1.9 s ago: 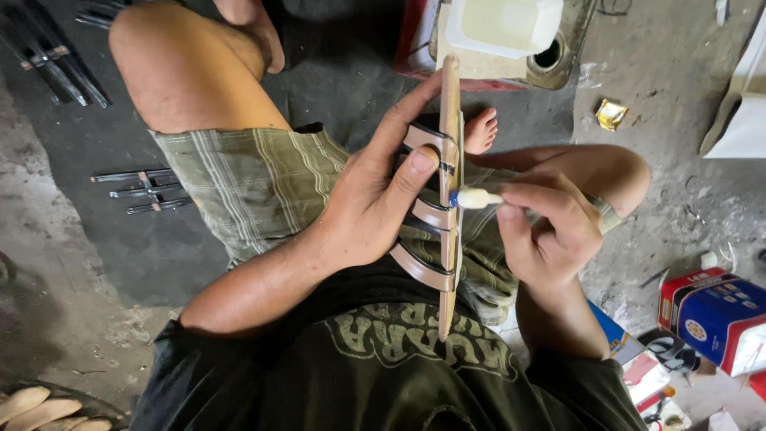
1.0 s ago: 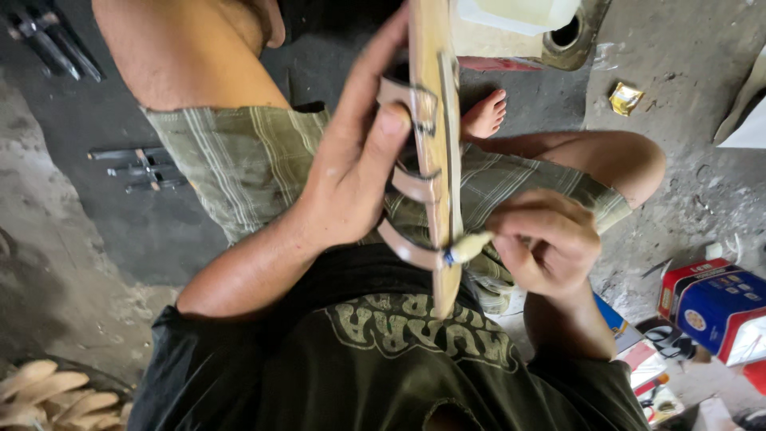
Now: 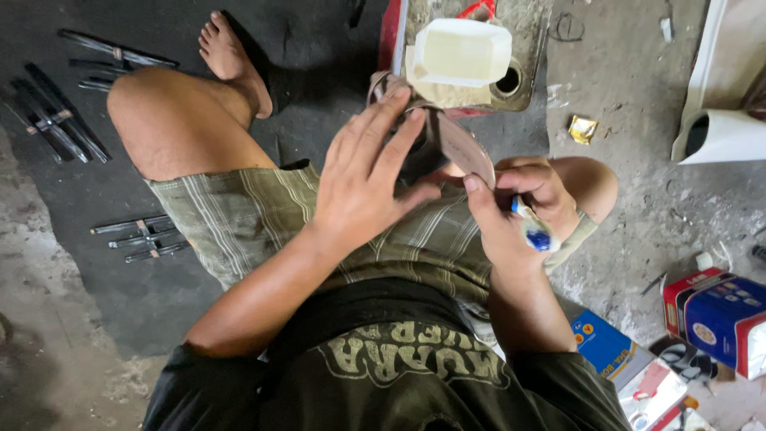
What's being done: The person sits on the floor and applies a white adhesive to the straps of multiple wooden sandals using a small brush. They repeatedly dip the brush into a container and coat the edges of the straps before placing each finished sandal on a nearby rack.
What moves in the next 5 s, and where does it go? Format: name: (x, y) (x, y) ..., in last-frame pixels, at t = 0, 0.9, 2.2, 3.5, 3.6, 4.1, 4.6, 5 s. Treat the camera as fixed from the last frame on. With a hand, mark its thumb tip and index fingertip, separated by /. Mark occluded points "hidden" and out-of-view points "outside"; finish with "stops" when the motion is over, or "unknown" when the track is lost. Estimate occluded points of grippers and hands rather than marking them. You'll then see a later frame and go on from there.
white and blue toothbrush: (522, 213) (557, 109) (467, 203) (456, 223) (466, 208) (485, 172) (484, 163) (486, 179)
tan sandal with pinkish-brown straps: (437, 134) (395, 139) (402, 144) (419, 158) (429, 164) (436, 202) (427, 214) (418, 224)
left hand: (429, 191)/(411, 111) (388, 173)/(375, 139) (402, 200)/(406, 188) (412, 186)/(408, 139) (418, 196)/(417, 139) (421, 220)/(436, 147) (416, 213)/(429, 136) (415, 204)/(423, 127)
right hand: (470, 182)/(504, 182) (514, 111)/(510, 101) (470, 201)/(470, 194) (453, 224)/(461, 216) (462, 213)/(468, 204) (477, 178)/(482, 166) (481, 163)/(487, 157) (481, 182)/(490, 176)

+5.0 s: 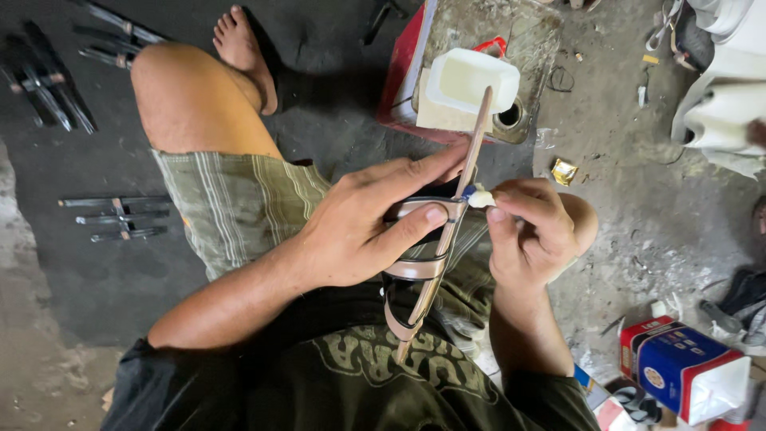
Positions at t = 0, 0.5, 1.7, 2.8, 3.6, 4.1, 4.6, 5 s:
white and blue toothbrush: (498, 202) (491, 224) (491, 229) (556, 146) (480, 237) (478, 242) (476, 256) (476, 262)
tan sandal with pinkish-brown straps: (438, 233) (438, 232) (446, 217) (397, 197) (417, 179) (419, 182) (416, 185) (415, 189)
left hand: (438, 214)/(454, 141) (436, 207)/(449, 141) (437, 214)/(449, 147) (381, 220)/(367, 122) (423, 242)/(395, 116) (425, 242)/(395, 116) (415, 234)/(390, 113) (421, 236)/(394, 115)
right hand: (492, 204)/(503, 200) (493, 219)/(498, 215) (490, 222)/(498, 217) (525, 134)/(523, 128) (476, 236)/(483, 229) (479, 239)/(482, 233) (472, 253)/(478, 246) (474, 256)/(480, 252)

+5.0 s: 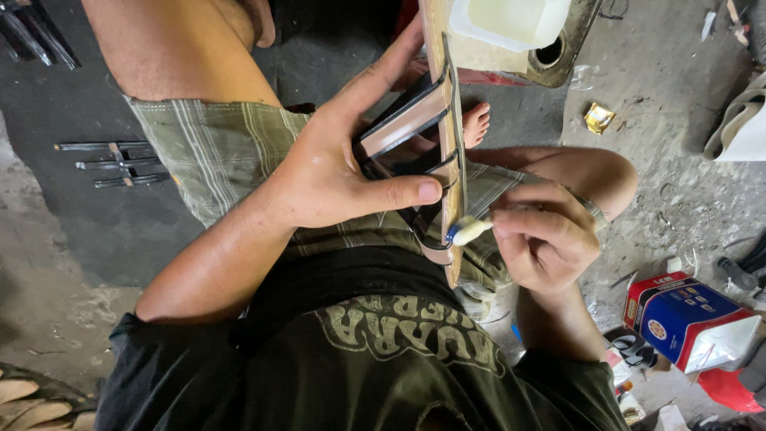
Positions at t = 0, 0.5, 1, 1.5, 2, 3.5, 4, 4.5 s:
white and blue toothbrush: (497, 223) (501, 237) (537, 238) (525, 158) (708, 106) hidden hidden hidden
tan sandal with pinkish-brown straps: (433, 138) (432, 144) (431, 134) (427, 147) (591, 77) outside hidden hidden
left hand: (437, 196)/(411, 35) (428, 185)/(406, 26) (409, 171)/(385, 24) (444, 203)/(409, 79) (471, 124)/(660, 57) outside unknown
right hand: (495, 216)/(502, 212) (501, 234)/(505, 231) (533, 223)/(529, 208) (524, 160)/(527, 115) (634, 123)/(673, 63) outside outside/(417, 2) outside/(415, 22)

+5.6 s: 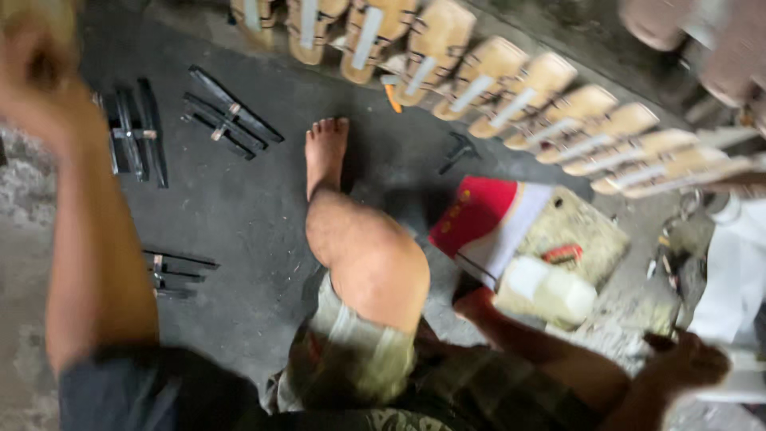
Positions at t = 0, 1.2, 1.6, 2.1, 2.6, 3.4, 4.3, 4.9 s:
white and blue toothbrush: hidden (528, 338) (584, 332) (565, 291) (603, 365) (575, 381) (586, 406) (583, 408)
tan sandal with pinkish-brown straps: (42, 30) (498, 295) (525, 283) (516, 282) (536, 295) (565, 321) (563, 358) (566, 407)
left hand: (55, 41)/(0, 10) (499, 281)/(524, 234) (530, 301)/(523, 217) (506, 316)/(517, 248) (516, 335)/(533, 279) (525, 365)/(559, 380) (522, 397)/(567, 393) outside/(586, 398)
right hand: (760, 359)/(734, 335) (507, 348)/(514, 341) (579, 326)/(589, 322) (551, 289)/(546, 275) (597, 368)/(597, 355) (573, 383)/(580, 376) (579, 410)/(581, 400) (580, 408)/(581, 400)

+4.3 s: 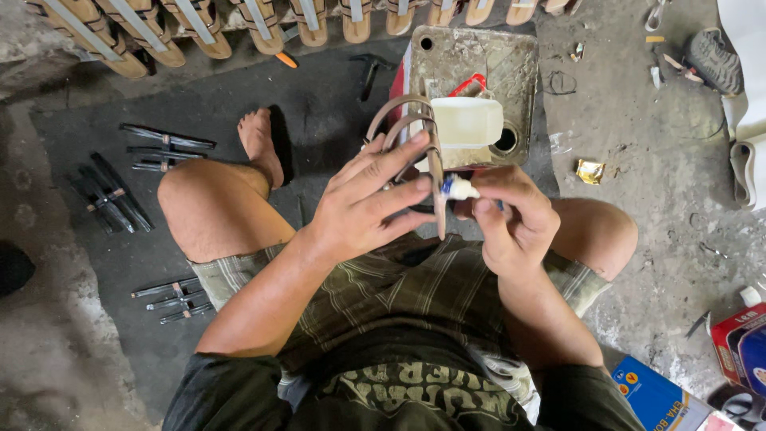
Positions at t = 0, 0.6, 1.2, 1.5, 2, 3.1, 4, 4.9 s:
white and blue toothbrush: (483, 193) (481, 196) (485, 196) (481, 201) (486, 214) (479, 195) (473, 209) (508, 119)
tan sandal with pinkish-brown straps: (426, 156) (435, 193) (431, 194) (432, 207) (426, 206) (416, 215) (415, 219) (384, 201)
left hand: (430, 220)/(426, 178) (435, 242)/(425, 166) (433, 247)/(417, 139) (428, 248)/(415, 134) (413, 223)/(405, 124) (407, 169)/(413, 122) (398, 171)/(406, 124) (334, 128)/(412, 145)
right hand: (480, 200)/(476, 189) (479, 197)/(476, 189) (480, 195)/(481, 189) (478, 197)/(478, 191) (483, 207)/(485, 200) (483, 191)/(482, 183) (469, 198)/(469, 192) (501, 137)/(497, 129)

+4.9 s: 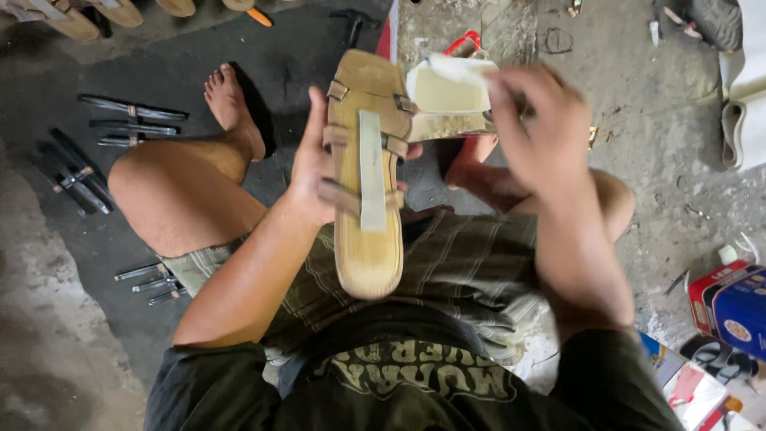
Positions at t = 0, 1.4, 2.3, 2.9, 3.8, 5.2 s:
white and blue toothbrush: (503, 78) (463, 158) (468, 150) (466, 180) (467, 185) (505, 177)
tan sandal with pinkish-brown straps: (369, 174) (399, 155) (401, 157) (375, 140) (367, 132) (402, 95)
left hand: (309, 93)/(398, 110) (392, 148)/(363, 64) (398, 156)/(367, 72) (369, 157)/(315, 61) (357, 138)/(297, 52) (344, 96)/(304, 33)
right hand: (494, 99)/(490, 90) (461, 151)/(462, 140) (466, 148)/(467, 137) (462, 176)/(464, 162) (467, 181)/(467, 171) (457, 141)/(485, 134)

